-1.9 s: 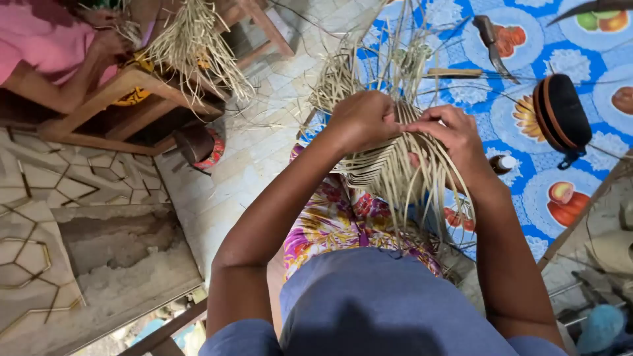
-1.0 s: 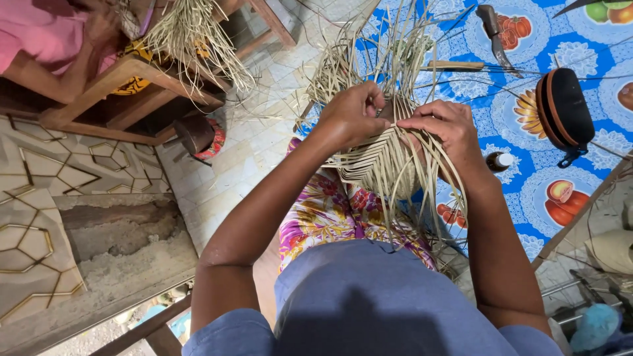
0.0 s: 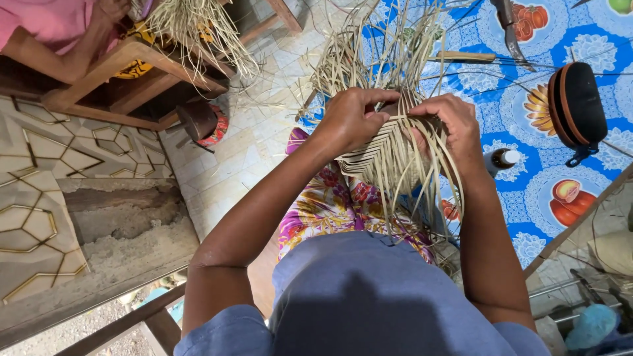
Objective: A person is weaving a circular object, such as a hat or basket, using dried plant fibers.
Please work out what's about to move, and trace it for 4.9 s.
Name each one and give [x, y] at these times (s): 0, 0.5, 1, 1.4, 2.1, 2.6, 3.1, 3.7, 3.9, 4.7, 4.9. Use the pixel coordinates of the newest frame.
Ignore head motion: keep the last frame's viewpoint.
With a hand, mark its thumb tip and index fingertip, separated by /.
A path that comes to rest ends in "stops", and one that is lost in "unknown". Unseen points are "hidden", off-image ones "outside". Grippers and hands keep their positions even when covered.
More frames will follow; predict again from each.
left hand: [386, 120]/[402, 99] [388, 123]/[399, 121] [384, 120]/[395, 120] [400, 118]/[396, 117] [397, 113]/[388, 89] [398, 116]/[403, 109] [396, 112]/[399, 111] [402, 115]/[399, 94] [411, 119]/[396, 98] [405, 113]/[404, 116] [406, 114]/[404, 110]
right hand: [405, 123]/[411, 110] [398, 107]/[403, 108] [403, 133]/[405, 134] [404, 138]/[408, 140] [422, 85]/[437, 71] [406, 112]/[410, 96] [403, 109]/[410, 103] [407, 103]/[418, 106] [408, 97]/[416, 94] [420, 130]/[417, 121] [412, 103]/[419, 99]

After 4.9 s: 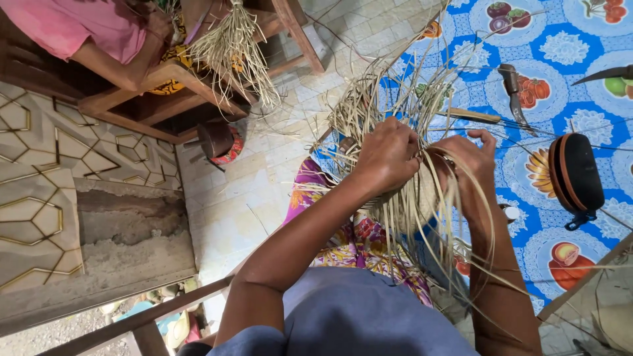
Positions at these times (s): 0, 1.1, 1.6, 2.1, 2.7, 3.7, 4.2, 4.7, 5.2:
left hand: [415, 162]/[413, 158] [420, 162]/[416, 163] [426, 163]/[418, 144] [431, 162]/[422, 163] [433, 162]/[417, 156] [428, 160]/[424, 155] [438, 165]/[433, 158] [436, 164]/[432, 157] [444, 156]/[434, 147]
right hand: [422, 153]/[428, 151] [430, 173]/[427, 167] [443, 152]/[455, 145] [434, 173]/[432, 169] [428, 152]/[428, 146] [457, 153]/[457, 157] [479, 147]/[462, 146] [450, 173]/[449, 167] [450, 155]/[458, 149]

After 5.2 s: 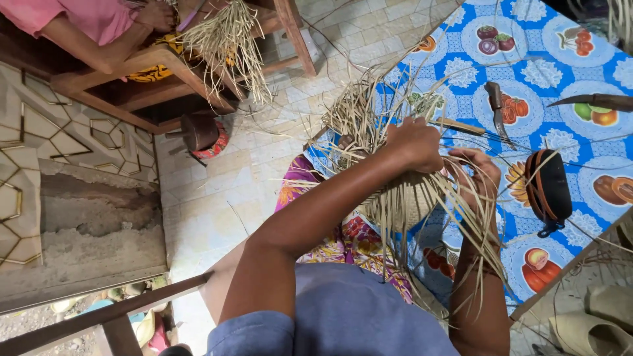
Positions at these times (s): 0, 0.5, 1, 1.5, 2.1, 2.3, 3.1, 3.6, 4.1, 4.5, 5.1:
partly woven straw piece on a wooden mold: [405, 190] [404, 192] [403, 190] [405, 194] [407, 191] [406, 191] [405, 191] [405, 186] [406, 182] [405, 186] [454, 150]
left hand: [440, 159]/[430, 151] [439, 166]/[432, 160] [442, 163]/[426, 149] [445, 173]/[435, 163] [449, 169]/[428, 151] [453, 178]/[441, 159] [444, 164]/[441, 153] [445, 145]/[445, 149] [418, 125]/[408, 107] [404, 66]/[384, 63] [499, 144]/[473, 155]
right hand: [444, 160]/[452, 154] [447, 180]/[452, 177] [440, 160]/[439, 158] [460, 171]/[455, 174] [447, 165]/[450, 157] [451, 174]/[453, 167] [439, 161]/[446, 156] [446, 169]/[446, 158] [451, 253]/[430, 228] [444, 354]/[417, 338] [487, 165]/[478, 161]

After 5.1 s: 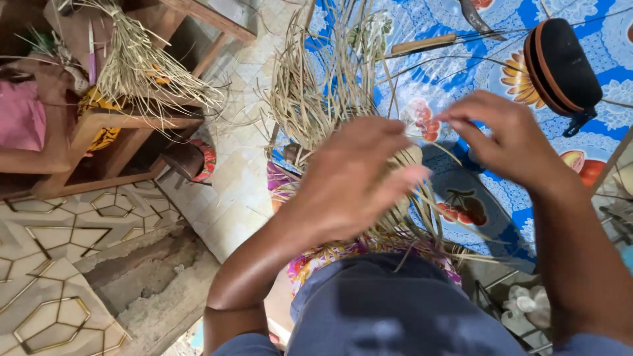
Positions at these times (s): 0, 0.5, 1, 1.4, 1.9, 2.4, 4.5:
partly woven straw piece on a wooden mold: [379, 168] [377, 159] [372, 165] [355, 200] [362, 216] [355, 218] [343, 237]
left hand: [418, 171]/[416, 141] [431, 227]/[434, 170] [425, 230]/[427, 176] [444, 174]/[436, 165] [357, 164]/[349, 166] [337, 178]/[344, 178] [340, 179]/[359, 169]
right hand: [449, 124]/[437, 119] [418, 127]/[402, 125] [403, 133]/[408, 136] [354, 100]/[362, 117] [430, 171]/[412, 127] [403, 224]/[419, 140] unknown

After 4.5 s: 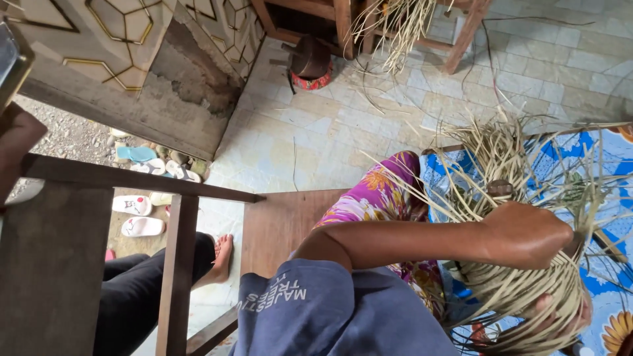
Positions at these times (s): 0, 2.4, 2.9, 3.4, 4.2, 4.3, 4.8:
partly woven straw piece on a wooden mold: [524, 277] [515, 263] [518, 258] [530, 268] [537, 271] stops
left hand: [537, 241]/[550, 252] [533, 234]/[560, 238] [537, 224]/[526, 233] [529, 226]/[542, 237] [541, 233]/[547, 231] stops

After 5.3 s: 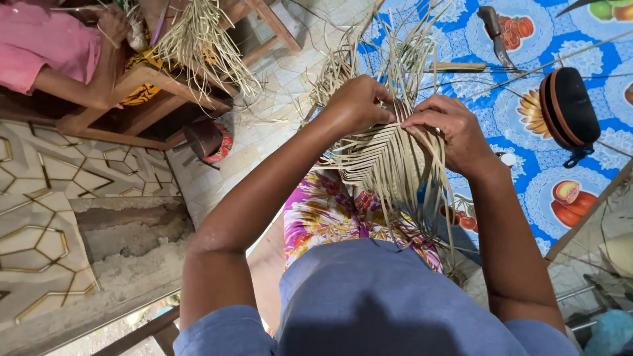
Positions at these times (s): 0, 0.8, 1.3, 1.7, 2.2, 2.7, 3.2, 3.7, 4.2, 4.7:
left hand: [392, 118]/[391, 105] [391, 117]/[384, 113] [397, 122]/[388, 115] [386, 119]/[391, 120] [389, 122]/[402, 121] [391, 124]/[399, 121] [398, 123]/[396, 119] [398, 125]/[390, 118] [394, 124]/[385, 106] [400, 124]/[382, 110]
right hand: [402, 125]/[404, 124] [406, 128]/[402, 127] [406, 130]/[402, 126] [405, 127]/[403, 124] [398, 122]/[398, 111] [398, 117]/[400, 117] [400, 145]/[401, 146] [389, 95]/[399, 101] [402, 93]/[399, 89] [407, 136]/[410, 138]

